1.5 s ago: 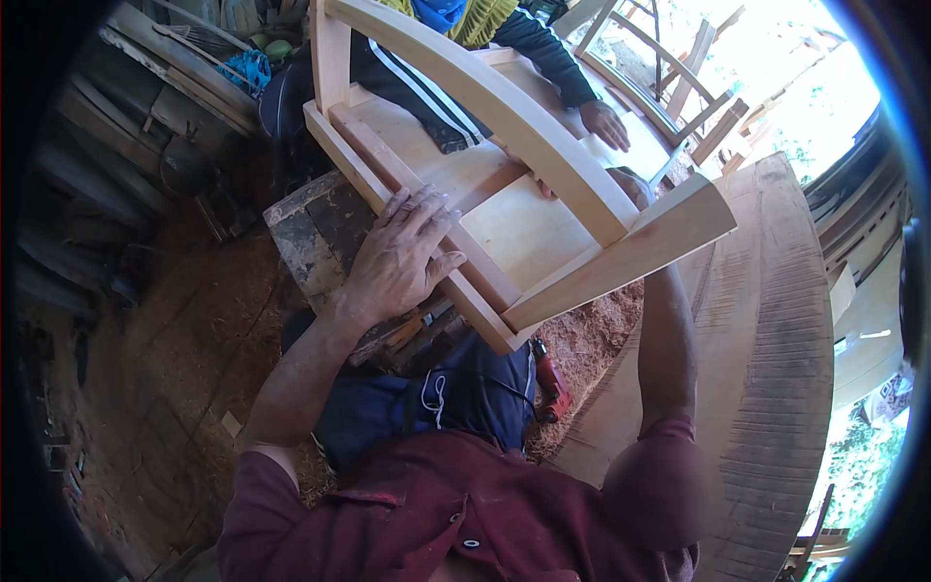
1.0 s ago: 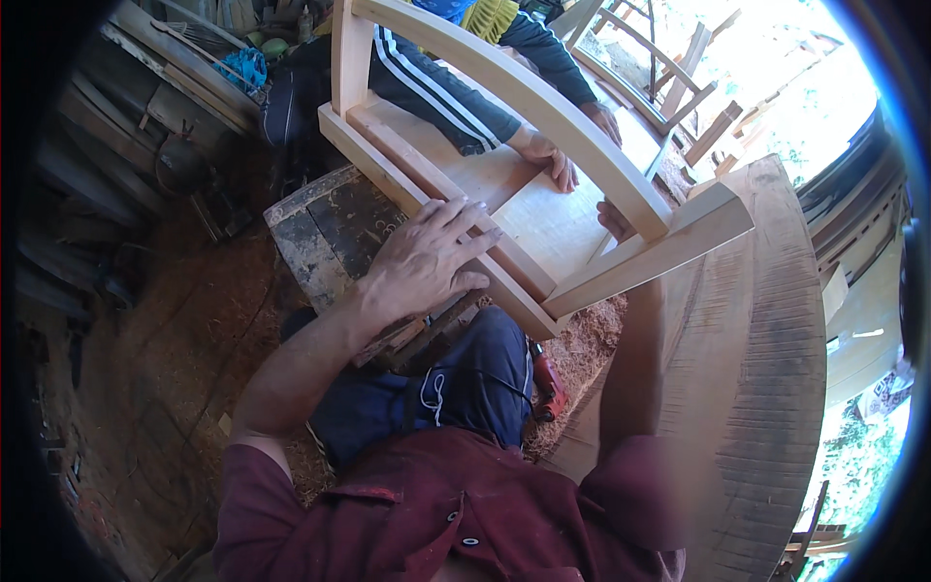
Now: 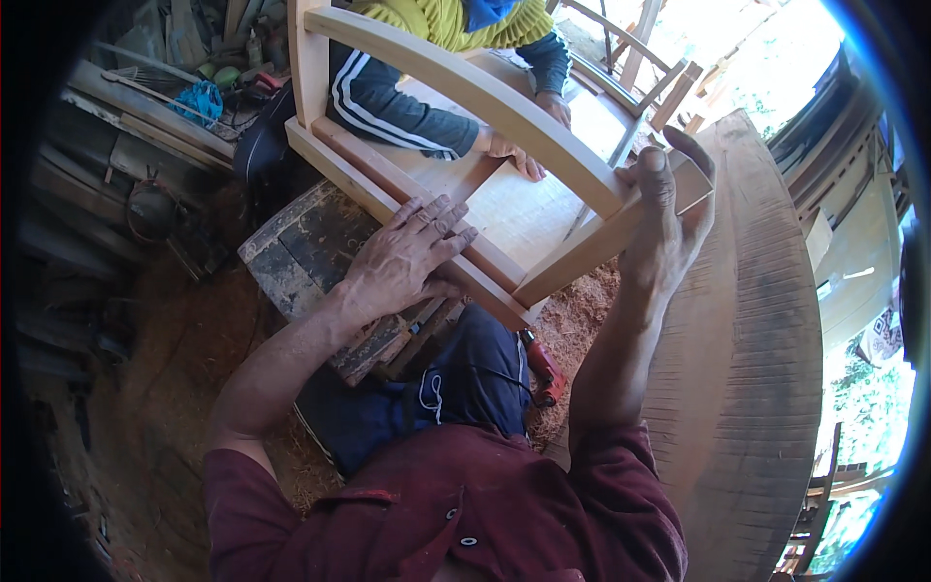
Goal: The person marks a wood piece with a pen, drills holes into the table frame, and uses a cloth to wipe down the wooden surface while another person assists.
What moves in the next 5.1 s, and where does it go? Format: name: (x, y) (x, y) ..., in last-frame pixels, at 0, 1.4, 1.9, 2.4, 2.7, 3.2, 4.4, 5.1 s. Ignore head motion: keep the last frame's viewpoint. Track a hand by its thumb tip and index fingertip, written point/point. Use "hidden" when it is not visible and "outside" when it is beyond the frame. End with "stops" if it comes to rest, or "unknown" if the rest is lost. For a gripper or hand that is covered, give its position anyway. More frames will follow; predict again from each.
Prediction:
wooden leg frame: (473, 163) (467, 149) (477, 159) (462, 149) (461, 145) (470, 164) (454, 162) (469, 205)
left hand: (462, 292)/(472, 230) (451, 293)/(476, 228) (450, 294)/(476, 227) (455, 295)/(482, 236) (447, 288)/(472, 237) (448, 280)/(475, 245) (431, 3)/(415, 5) (443, 54)/(437, 54)
right hand: (658, 146)/(670, 130) (671, 128)/(670, 122) (653, 128)/(658, 136) (616, 98)/(631, 102) (607, 105)/(622, 110) unknown

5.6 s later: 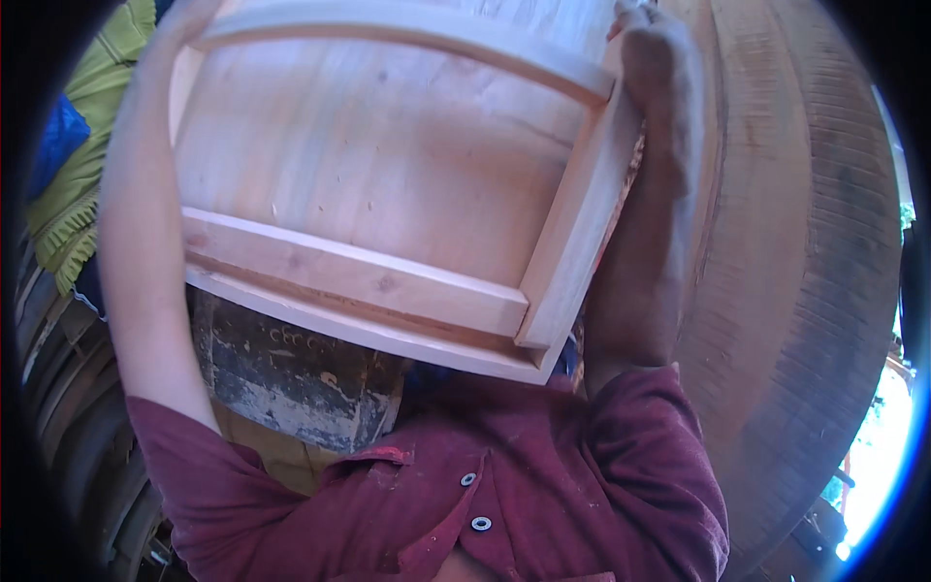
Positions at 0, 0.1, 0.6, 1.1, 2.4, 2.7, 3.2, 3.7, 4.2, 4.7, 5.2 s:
wooden leg frame: (386, 153) (380, 150) (368, 148) (364, 143) (403, 209) (443, 223) (445, 233) (446, 235) (446, 231) (430, 224) (360, 205)
wooden tabletop: (407, 95) (407, 95) (407, 95) (407, 95) (421, 41) (394, 95) (394, 98) (393, 114) (388, 123) (379, 110) outside
red electric drill: (590, 277) (590, 277) (590, 277) (590, 277) (613, 267) (688, 370) (652, 387) (643, 384) (652, 392) (655, 398) (604, 268)
left hand: outside outside outside/(244, 3) outside (501, 304)/(468, 246) (495, 338)/(458, 249) (501, 333)/(469, 239) (485, 328)/(480, 242) (480, 325)/(485, 244) (478, 326)/(474, 249) (436, 322)/(374, 220)
right hand: (637, 17)/(629, 40) (628, 21)/(626, 40) (596, 27)/(621, 22) (584, 43)/(608, 46) (612, 260)/(597, 249) (651, 367)/(640, 318) (627, 395)/(610, 339) (619, 397)/(604, 341) (628, 402)/(619, 344) (631, 403)/(617, 344) (602, 264)/(582, 249)

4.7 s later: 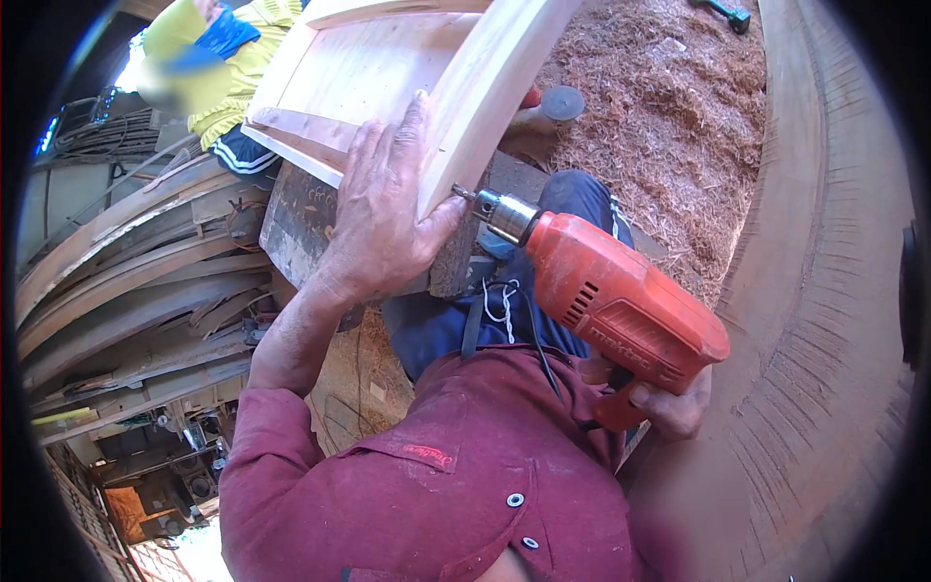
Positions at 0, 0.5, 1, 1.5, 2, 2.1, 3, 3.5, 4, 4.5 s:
wooden leg frame: (371, 73) (350, 76) (344, 77) (373, 70) (370, 76) (374, 68) (359, 55) (284, 71) (252, 93) (241, 101)
wooden tabletop: (400, 41) outside outside outside outside outside outside (418, 16) (402, 21) (367, 23)
red electric drill: (618, 303) (665, 227) (624, 245) (624, 245) (624, 245) (624, 245) (624, 245) (624, 245) hidden hidden
left hand: (449, 201)/(416, 98) (378, 153)/(378, 101) (377, 145)/(368, 137) (364, 134)/(362, 123) (365, 137)/(359, 128) (353, 141)/(350, 129) (324, 109)/(326, 112) (301, 105)/(294, 104) (280, 112)/(279, 114) (287, 143)/(295, 135)
right hand: (645, 386)/(654, 306) (692, 258)/(675, 242) (640, 1)/outside (467, 21)/outside (468, 20)/(502, 1) (456, 11)/outside (330, 13)/outside (214, 70)/(234, 22) (188, 104)/(196, 64) (189, 87)/(216, 14)

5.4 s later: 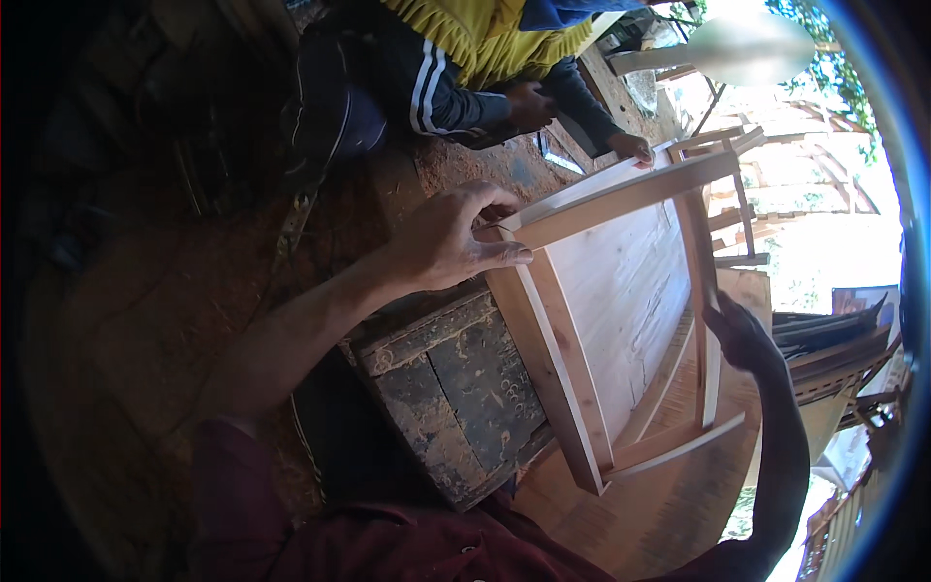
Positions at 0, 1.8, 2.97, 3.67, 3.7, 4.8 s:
wooden leg frame: (640, 320) (649, 335) (609, 319) (614, 369) (604, 359) (613, 368)
wooden tabletop: (626, 298) (652, 304) (655, 269) (672, 342) stops
left hand: (524, 256)/(515, 211) (554, 258)/(559, 208) (569, 257)/(562, 184) (543, 437)/(589, 394) (542, 436)/(588, 394) (542, 436)/(584, 387)
right hand: (711, 312)/(712, 293) (650, 135)/(647, 100) (645, 249)/(653, 221) (667, 335)/(670, 318) (662, 334)/(664, 317) (685, 325)/(678, 304)

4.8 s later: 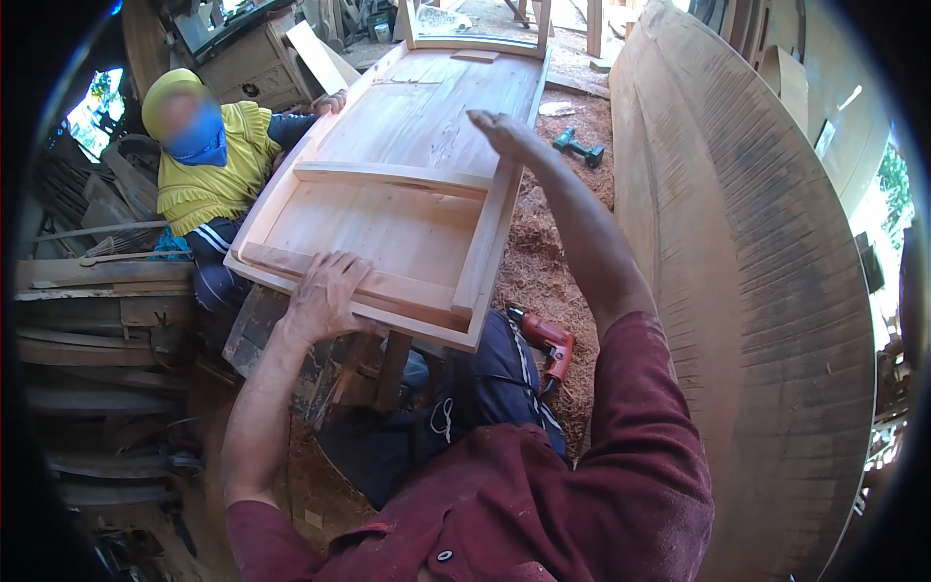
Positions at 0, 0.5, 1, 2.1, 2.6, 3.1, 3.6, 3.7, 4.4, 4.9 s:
wooden leg frame: (371, 233) (369, 230) (351, 243) (326, 227) (322, 213) (311, 202) (307, 213) (290, 216) (222, 217) (249, 265)
wooden tabletop: (407, 153) (411, 152) (401, 163) (391, 160) (385, 151) (359, 113) (366, 135) (367, 137) (369, 142) (384, 170)
left hand: (379, 334)/(365, 269) (365, 330)/(342, 279) (313, 256)/(296, 259) (318, 279)/(312, 292) (307, 274)/(305, 276) (293, 285)/(290, 249) (338, 325)/(342, 277) (337, 332)/(343, 282) (197, 269)/(211, 273) (221, 247)/(231, 272)
right hand: (468, 115)/(466, 111) (439, 141)/(438, 130) (451, 155)/(471, 169) (480, 179)/(482, 184) (473, 183)/(477, 187) (369, 218)/(376, 205) (366, 196)/(374, 188) (330, 198)/(346, 176) (320, 241)/(363, 244) (455, 323)/(445, 364)

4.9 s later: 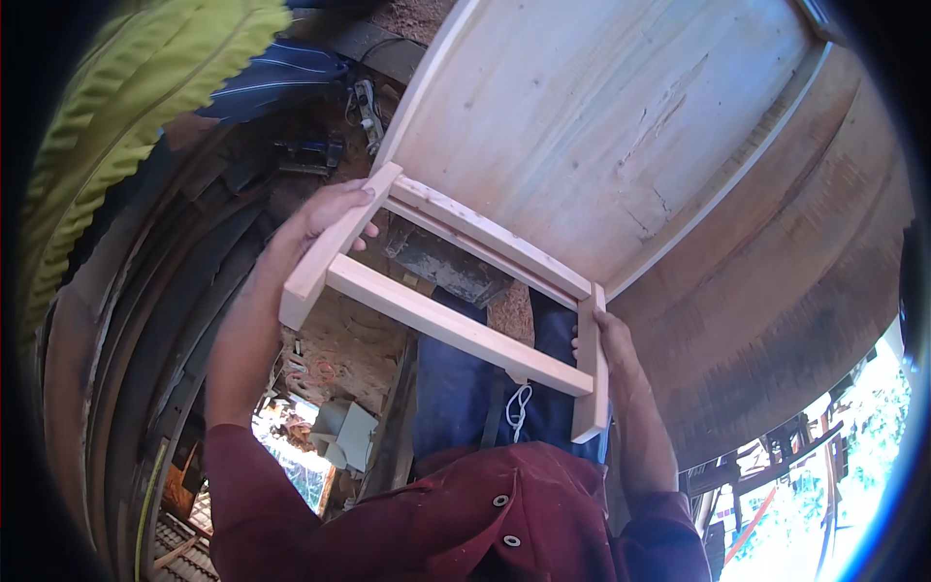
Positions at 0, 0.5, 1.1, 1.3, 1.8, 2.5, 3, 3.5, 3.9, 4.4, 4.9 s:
wooden leg frame: (468, 284) (482, 286) (483, 287) (485, 282) (495, 297) stops
wooden tabletop: (604, 124) (609, 126) (592, 135) (584, 133) (619, 90) stops
blue plastic bag: hidden hidden hidden hidden hidden (536, 186) (607, 223) (712, 294) (621, 146) (600, 126) (600, 126)
left hand: (377, 186)/(384, 185) (375, 188)/(382, 185) (364, 176)/(378, 183) (358, 165)/(380, 181) (383, 333)/(380, 338) (415, 372)/(404, 368) (436, 370)/(425, 366) (459, 350)/(454, 343) (499, 337)/(500, 328) (622, 200)/(629, 177) (574, 150)/(590, 131)
right hand: (602, 308)/(585, 320) (598, 308)/(586, 316) (596, 307)/(582, 312) (604, 315)/(585, 317) (615, 269)/(610, 266) (558, 216)/(561, 200) (530, 191)/(528, 183) (716, 305)/(722, 287) (639, 168)/(643, 150) (661, 242)/(664, 237) (637, 218)/(638, 215)

